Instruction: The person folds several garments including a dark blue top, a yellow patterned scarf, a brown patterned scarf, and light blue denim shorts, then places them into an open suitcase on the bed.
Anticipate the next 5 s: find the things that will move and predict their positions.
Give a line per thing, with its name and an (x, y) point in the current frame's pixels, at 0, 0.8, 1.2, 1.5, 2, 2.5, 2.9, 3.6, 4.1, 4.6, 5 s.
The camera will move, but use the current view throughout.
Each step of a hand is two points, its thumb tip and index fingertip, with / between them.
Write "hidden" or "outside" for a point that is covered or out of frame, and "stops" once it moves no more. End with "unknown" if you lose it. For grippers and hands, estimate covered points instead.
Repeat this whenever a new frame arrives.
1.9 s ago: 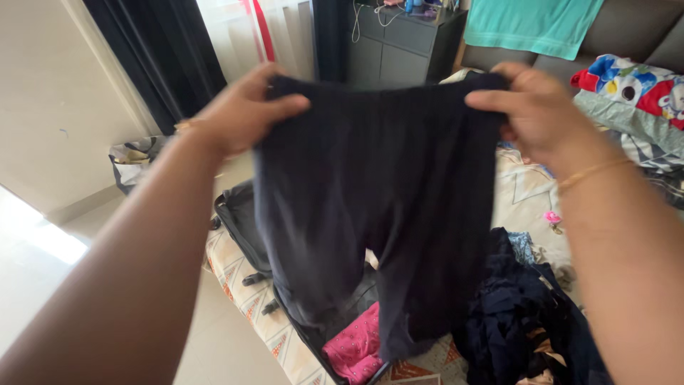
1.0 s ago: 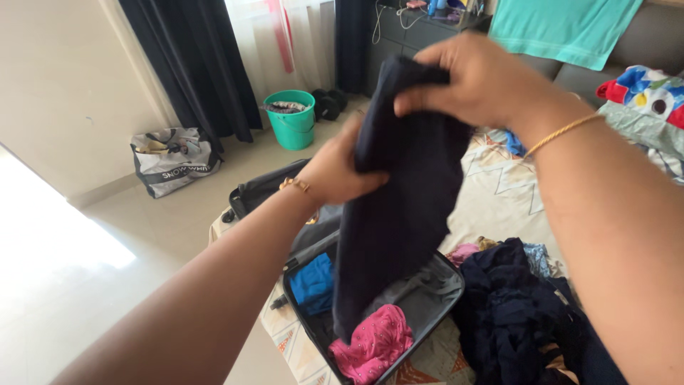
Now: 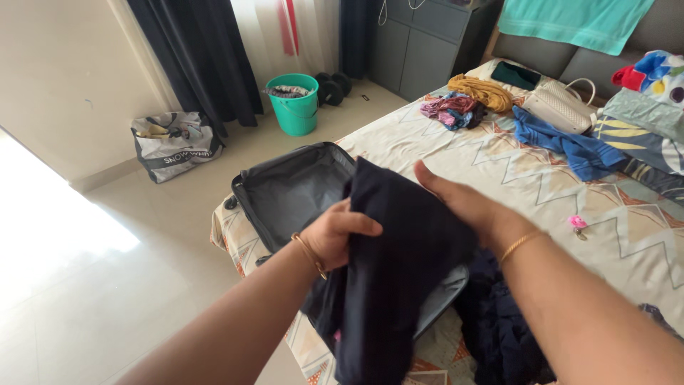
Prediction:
dark navy pants: (398, 257) (407, 227) (425, 247) (419, 262) (347, 247) (356, 281) (354, 280) (382, 253) (378, 248) (372, 253) (372, 253)
left hand: (374, 231)/(402, 209) (339, 160)/(349, 134) (337, 214)/(396, 260) (374, 281)/(396, 291) (343, 250)/(356, 251) (333, 268)/(359, 289) (333, 267)/(329, 281) (347, 301)/(349, 285) (349, 302)/(351, 279) (356, 303)/(357, 285) (398, 309)/(399, 300)
right hand: (418, 169)/(393, 208) (402, 185)/(397, 175) (437, 154)/(436, 144) (427, 184)/(434, 175) (346, 276)/(349, 248) (366, 290)/(361, 287) (356, 285)/(353, 287) (387, 261)/(386, 261) (358, 258)/(363, 246) (391, 294)/(393, 279) (471, 342)/(479, 336)

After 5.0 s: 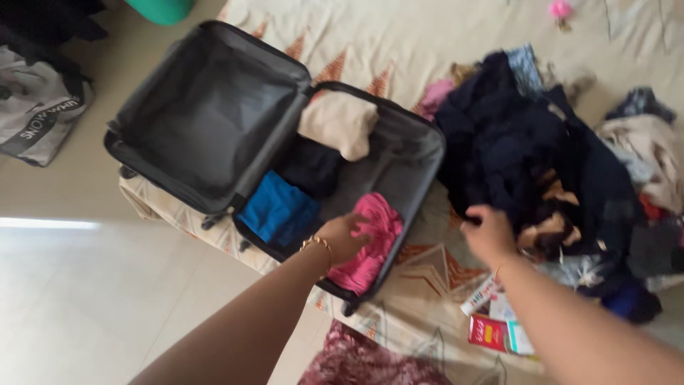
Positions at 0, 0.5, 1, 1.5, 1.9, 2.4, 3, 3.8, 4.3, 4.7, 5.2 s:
dark blue top: (500, 144) (500, 140) (513, 133) (577, 178) (544, 154) (457, 154) (391, 2) (383, 172) (346, 164) (366, 105) (311, 249)
left hand: (372, 238)/(369, 221) (420, 234)/(417, 221) (424, 228)/(420, 215) (543, 139)/(526, 140) outside/(440, 19) outside (359, 168)/(375, 142) (145, 72)/(215, 80) (212, 253)/(180, 196) (31, 178)/(58, 150) (322, 166)/(249, 71)
right hand: (463, 223)/(470, 212) (478, 204)/(486, 190) (483, 205)/(475, 198) (585, 228)/(670, 148) (637, 162)/(635, 128) (612, 94)/outside unknown

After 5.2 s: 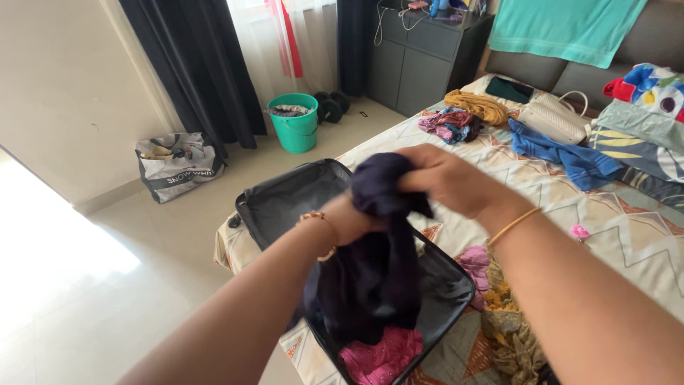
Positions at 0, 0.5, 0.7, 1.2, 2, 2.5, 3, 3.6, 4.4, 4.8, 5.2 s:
dark blue top: (372, 257) (357, 205) (345, 222) (353, 190) (342, 229) (336, 231) (367, 207) (377, 189) (360, 324) stops
left hand: (390, 221)/(373, 187) (309, 125)/(358, 112) (307, 118)/(367, 130) (287, 53)/(359, 53) (169, 94)/(160, 91) (127, 97)/(115, 96) (156, 124)/(176, 117) (203, 133)/(237, 125) (341, 269)/(343, 276) (331, 336)/(331, 342) (344, 353)/(311, 351)
right hand: (401, 181)/(383, 168) (349, 259)/(382, 200) (378, 221)/(370, 229) (342, 272)/(339, 266) (491, 222)/(485, 217) (506, 257)/(487, 226) (529, 193)/(514, 207) (502, 153)/(453, 149) (390, 265)/(384, 268) (395, 339)/(393, 342) (392, 354)/(393, 359)

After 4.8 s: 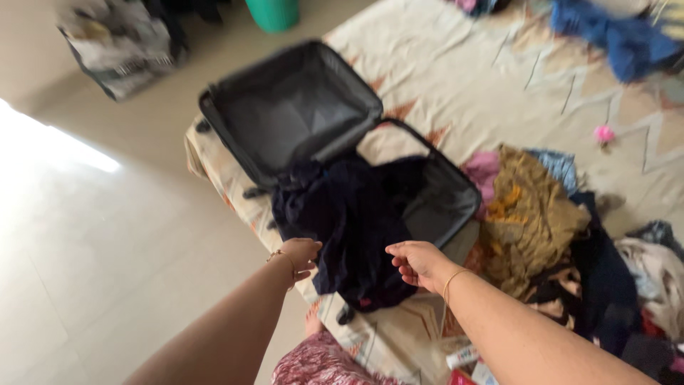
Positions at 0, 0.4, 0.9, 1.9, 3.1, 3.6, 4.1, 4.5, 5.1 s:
dark blue top: (347, 230) (347, 230) (357, 227) (367, 218) (348, 209) (346, 236) (382, 201) (412, 189) (481, 140)
left hand: (320, 244)/(320, 247) (335, 257)/(300, 253) (314, 213)/(296, 215) (305, 172)/(362, 195) (332, 126)/(389, 126) (262, 90)/(336, 86) (184, 98)/(289, 95) (322, 193)/(330, 193) (290, 95)/(320, 81)
right hand: (391, 250)/(389, 252) (386, 261)/(386, 264) (387, 262)/(383, 263) (379, 166)/(374, 113) (467, 146)/(400, 153) (451, 121)/(419, 127) (540, 62)/(505, 80) outside outside

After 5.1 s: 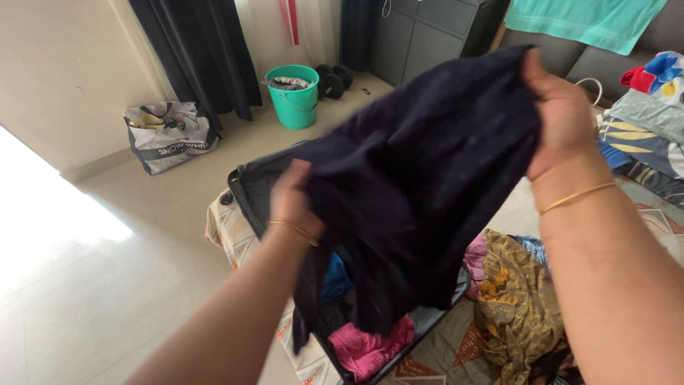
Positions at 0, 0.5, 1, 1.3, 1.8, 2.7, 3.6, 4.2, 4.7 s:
dark blue top: (411, 187) (418, 187) (419, 198) (382, 206) (381, 207) (368, 175) (348, 217) (317, 205) (330, 187)
left hand: (303, 160)/(321, 154) (251, 172)/(260, 178) (282, 216)/(275, 198) (223, 128)/(228, 129) (203, 116)/(212, 112) (170, 89)/(168, 84) (366, 117)/(352, 113) (307, 98)/(299, 92) (260, 89)/(253, 91)
right hand: (537, 48)/(494, 60) (608, 15)/(552, 17) (601, 35)/(582, 26) (551, 97)/(560, 108) (537, 129)/(523, 125) (588, 113)/(588, 99) (372, 124)/(383, 115) (344, 194)/(352, 174) (421, 150)/(447, 121)

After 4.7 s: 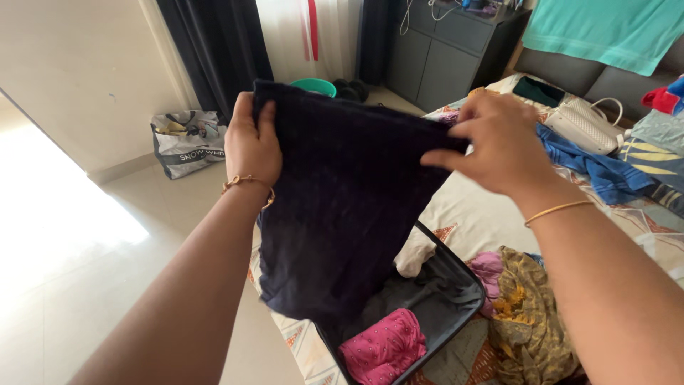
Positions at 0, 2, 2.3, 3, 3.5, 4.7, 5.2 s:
dark blue top: (337, 198) (390, 165) (416, 180) (407, 260) (373, 236) (341, 269) (355, 295)
left hand: (273, 100)/(266, 101) (371, 249)/(361, 174) (391, 250)/(398, 213) (394, 210)/(386, 190) (372, 184)/(347, 142) (277, 240)/(323, 231) (318, 271)/(337, 273)

